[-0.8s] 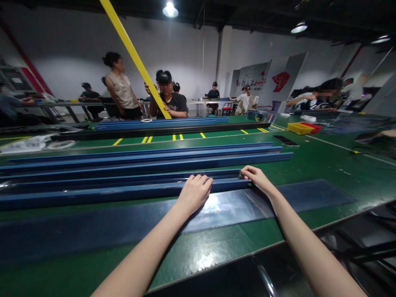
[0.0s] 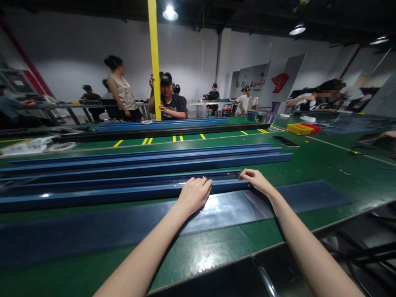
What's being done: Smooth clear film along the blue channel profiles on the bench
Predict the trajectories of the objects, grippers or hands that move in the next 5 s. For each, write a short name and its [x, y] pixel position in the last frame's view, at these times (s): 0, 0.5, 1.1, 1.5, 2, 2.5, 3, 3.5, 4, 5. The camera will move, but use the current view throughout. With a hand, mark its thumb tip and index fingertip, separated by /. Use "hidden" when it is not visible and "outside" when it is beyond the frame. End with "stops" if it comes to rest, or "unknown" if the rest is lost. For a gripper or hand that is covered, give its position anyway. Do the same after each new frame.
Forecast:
left hand: [210, 188]/[211, 185] [210, 188]/[211, 186] [210, 188]/[210, 187] [211, 188]/[210, 186] [210, 188]/[207, 186] [209, 187]/[207, 186] [209, 187]/[204, 186] [209, 188]/[204, 188] [209, 190]/[199, 188] [208, 191]/[199, 190]

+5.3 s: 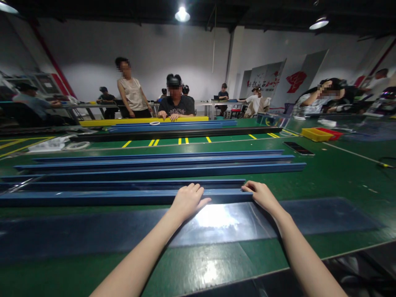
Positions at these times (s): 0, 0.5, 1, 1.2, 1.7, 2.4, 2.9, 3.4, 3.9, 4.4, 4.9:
blue channel profile lined with clear film: [124, 194] [124, 193] [124, 193] [124, 193] [124, 194] [118, 194] [116, 194] [116, 193] [117, 193] stops
left hand: [209, 199]/[200, 197] [209, 199]/[200, 197] [209, 199]/[200, 197] [209, 199]/[200, 196] [208, 199]/[200, 195] [199, 200]/[191, 194] [202, 199]/[191, 193] [202, 198]/[195, 193] [202, 198]/[195, 194] stops
right hand: [242, 187]/[243, 192] [242, 187]/[243, 192] [242, 187]/[243, 192] [242, 186]/[244, 192] [242, 186]/[244, 191] [223, 189]/[229, 194] [213, 191]/[220, 193] [219, 186]/[224, 192] [224, 184]/[229, 190] [227, 181]/[232, 190] [229, 180]/[233, 190]

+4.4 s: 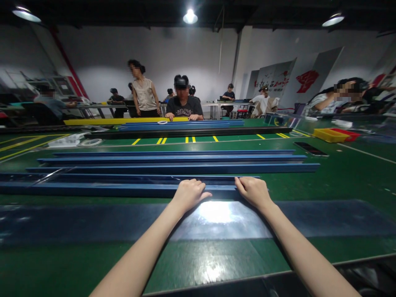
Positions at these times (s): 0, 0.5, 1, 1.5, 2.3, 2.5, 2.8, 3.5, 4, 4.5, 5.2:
left hand: [210, 195]/[200, 192] [210, 195]/[200, 192] [211, 195]/[200, 192] [211, 195]/[202, 191] [204, 196]/[200, 190] [198, 196]/[195, 190] [196, 195]/[191, 189] [190, 194]/[185, 190] stops
right hand: [235, 179]/[240, 189] [237, 179]/[241, 189] [237, 179]/[241, 189] [236, 179]/[241, 189] [227, 187]/[235, 192] [219, 192]/[226, 193] [217, 195]/[217, 192] [212, 194]/[216, 191] [212, 192]/[221, 194] [219, 192]/[229, 196] [221, 191]/[232, 196]

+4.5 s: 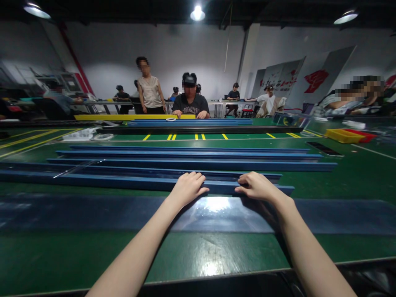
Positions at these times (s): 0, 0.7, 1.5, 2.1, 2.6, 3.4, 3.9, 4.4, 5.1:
blue channel profile lined with clear film: [146, 181] [147, 181] [148, 181] [148, 181] [148, 181] [148, 181] [148, 180] [154, 180] [158, 180]
right hand: [236, 189]/[245, 192] [237, 188]/[248, 192] [237, 188]/[246, 192] [237, 188]/[245, 191] [234, 189]/[239, 187] [232, 187]/[237, 188] [223, 186]/[227, 189] [238, 185]/[245, 189] [229, 187]/[236, 186]

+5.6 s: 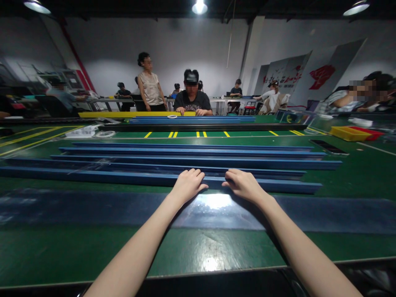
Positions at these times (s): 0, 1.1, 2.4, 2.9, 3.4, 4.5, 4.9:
blue channel profile lined with clear film: [160, 177] [170, 178] stops
right hand: [223, 183]/[228, 184] [235, 183]/[241, 183] [233, 183]/[239, 183] [233, 183]/[238, 183] [230, 184]/[232, 182] [227, 183]/[229, 180] [229, 182]/[232, 183]

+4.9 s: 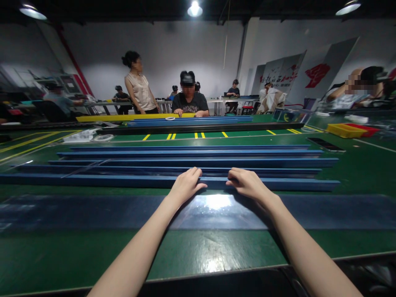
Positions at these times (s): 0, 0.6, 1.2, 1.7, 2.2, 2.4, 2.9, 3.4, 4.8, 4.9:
blue channel profile lined with clear film: [170, 179] [183, 179] [182, 179] [182, 179] [182, 179] [182, 180] [182, 179] [184, 179] [194, 180] [195, 180]
left hand: [207, 186]/[201, 179] [206, 186]/[199, 181] [206, 185]/[198, 182] [207, 184]/[197, 183] [207, 185]/[198, 183] [207, 185]/[198, 183] [207, 185]/[200, 183] [206, 184]/[200, 183] [198, 186]/[190, 181] [195, 184]/[187, 182]
right hand: [228, 182]/[230, 183] [246, 182]/[251, 183] [236, 184]/[242, 185] [237, 184]/[243, 185] [230, 183]/[237, 183] [227, 183]/[232, 184] [210, 181]/[217, 182] [199, 180]/[212, 179] [218, 180]/[224, 182] [221, 179]/[227, 182]

